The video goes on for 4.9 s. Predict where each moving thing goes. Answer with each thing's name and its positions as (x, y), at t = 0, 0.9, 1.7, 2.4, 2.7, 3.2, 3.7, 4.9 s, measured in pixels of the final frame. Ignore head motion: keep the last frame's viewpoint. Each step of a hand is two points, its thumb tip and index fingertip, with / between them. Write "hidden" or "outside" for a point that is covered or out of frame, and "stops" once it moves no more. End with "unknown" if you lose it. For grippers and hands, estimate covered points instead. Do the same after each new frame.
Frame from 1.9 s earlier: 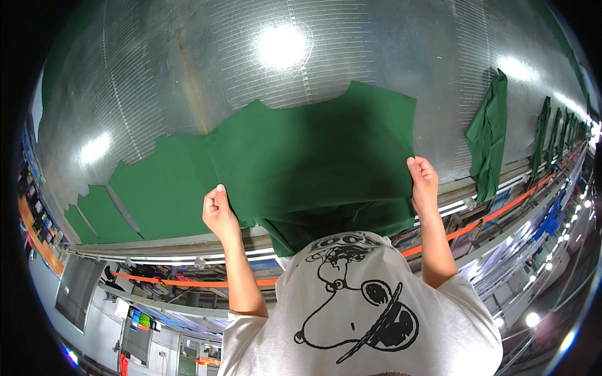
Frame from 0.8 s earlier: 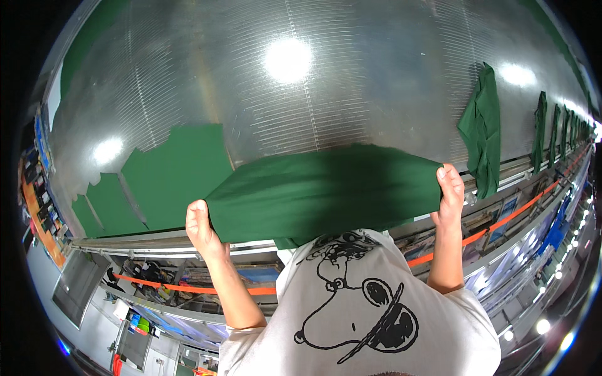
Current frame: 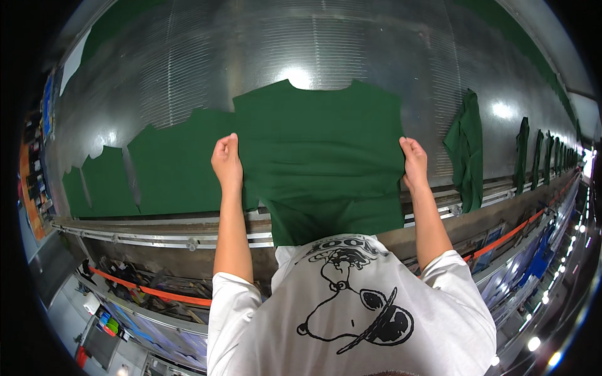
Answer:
left hand: (233, 134)/(236, 139) (228, 164)/(231, 169) (230, 166)/(232, 171) (231, 166)/(233, 171) (234, 164)/(236, 167) (263, 140)/(245, 122) (380, 141)/(374, 109) (279, 239)/(275, 234)
right hand: (403, 139)/(398, 141) (401, 162)/(398, 163) (400, 163)/(397, 164) (400, 162)/(397, 163) (398, 160)/(396, 161) (386, 154)/(385, 153) (398, 155)/(406, 144) (387, 223)/(383, 221)

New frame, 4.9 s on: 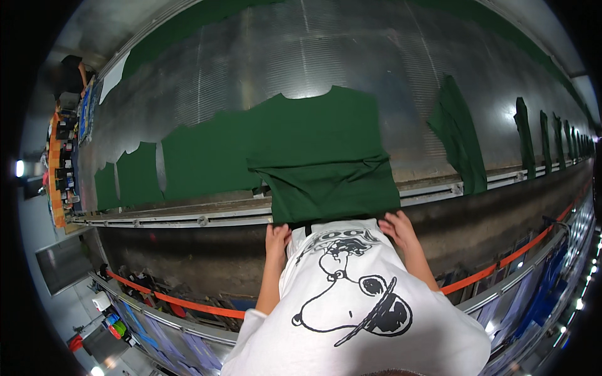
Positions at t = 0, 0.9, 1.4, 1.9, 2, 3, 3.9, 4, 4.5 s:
green fabric shirt panel: (325, 152) (321, 175) (319, 177) (313, 172) (315, 162) (315, 144) (317, 139) stops
left hand: (283, 225)/(281, 223) (255, 234)/(239, 232) (211, 238)/(208, 225) (199, 229)/(195, 221) (201, 218)/(202, 214) (321, 131)/(315, 108) (337, 156)/(328, 132) (283, 153)/(267, 134) (375, 118)/(360, 98)
right hand: (389, 211)/(386, 211) (419, 225)/(416, 216) (424, 217)/(426, 213) (436, 203)/(435, 198) (434, 193)/(431, 189) (392, 167)/(396, 171) (407, 173)/(412, 169) (417, 177)/(420, 173) (457, 172)/(457, 166)

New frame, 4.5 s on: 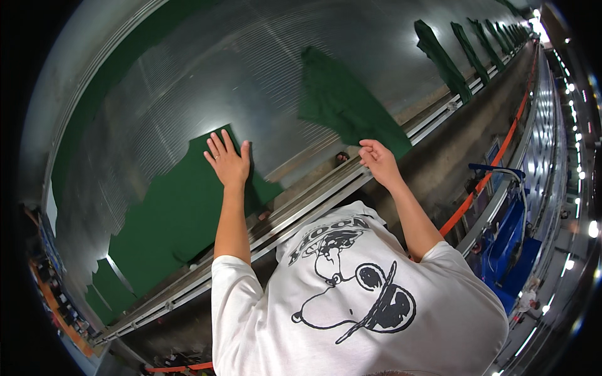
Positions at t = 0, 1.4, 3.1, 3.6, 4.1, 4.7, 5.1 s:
green fabric shirt panel: (348, 103) (389, 166) (329, 120) (331, 125) (332, 128) (331, 134) (333, 134)
left hand: (245, 143)/(222, 131) (316, 222)/(337, 202) (253, 145)/(261, 149) (260, 152)/(267, 157) (262, 155)/(269, 160) (265, 158)/(270, 162) (265, 161)/(271, 165)
right hand: (361, 151)/(360, 144) (422, 115)/(409, 122) (376, 81)/(373, 83) (380, 87)/(377, 90) (381, 92)/(378, 94) unknown

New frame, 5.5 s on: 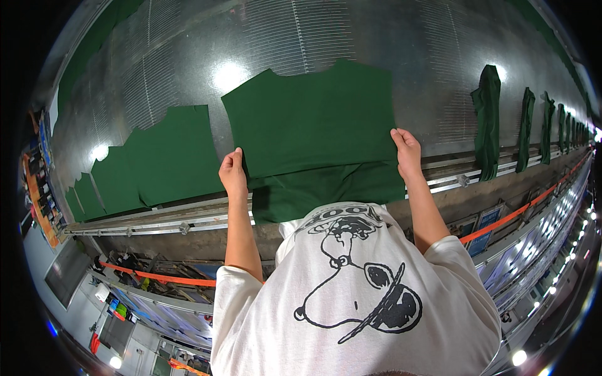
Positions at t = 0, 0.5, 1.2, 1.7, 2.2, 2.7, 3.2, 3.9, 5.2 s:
green fabric shirt panel: (318, 144) (317, 143) (318, 142) (315, 139) (315, 139) (315, 139) (312, 137) (334, 203) (313, 122)
left hand: (236, 149)/(241, 154) (237, 148)/(242, 154) (241, 146)/(232, 146) (312, 109)/(298, 83) (382, 106)/(369, 75) (229, 139)/(205, 129) (264, 214)/(263, 215) (226, 274)/(212, 266) (373, 130)/(374, 100)
right hand: (393, 131)/(390, 130) (392, 130)/(390, 129) (392, 130)/(396, 126) (330, 102)/(339, 75) (401, 114)/(414, 97) (409, 170)/(416, 159) (391, 196)/(387, 195) (441, 239)/(448, 224) (398, 156)/(400, 158)

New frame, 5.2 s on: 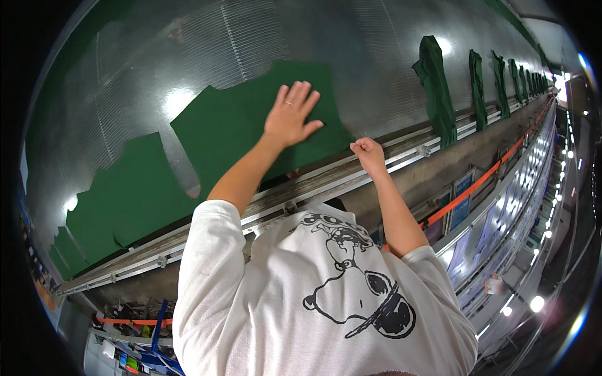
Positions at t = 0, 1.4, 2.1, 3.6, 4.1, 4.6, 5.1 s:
green fabric shirt panel: (435, 91) (435, 91) (430, 95) (463, 154) (455, 117) (406, 98) (406, 101)
left hand: (320, 124)/(316, 95) (353, 141)/(348, 114) (421, 115)/(413, 118) (415, 184)/(416, 186) (395, 100)/(399, 99) (349, 96)/(346, 87) (344, 104)/(340, 97)
right hand: (352, 145)/(355, 146) (417, 192)/(413, 190) (445, 112)/(446, 110) (488, 138)/(483, 135) (487, 88)/(485, 89) (438, 78)/(434, 81) (440, 83)/(435, 84)

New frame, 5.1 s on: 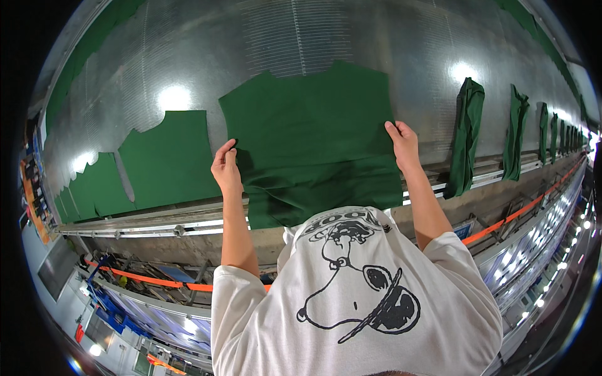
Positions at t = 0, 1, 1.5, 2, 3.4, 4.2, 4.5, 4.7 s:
left hand: (231, 149)/(231, 141) (232, 154)/(233, 146) (232, 155)/(233, 147) (231, 154)/(233, 147) (362, 116)/(348, 84) (354, 138)/(333, 110) (368, 192)/(365, 174) (257, 217)/(268, 228)
right hand: (388, 123)/(384, 124) (387, 129)/(383, 130) (387, 131)/(383, 133) (386, 132)/(383, 134) (389, 144)/(389, 143) (401, 167)/(404, 160) (410, 193)/(409, 189) (401, 203)/(399, 203)

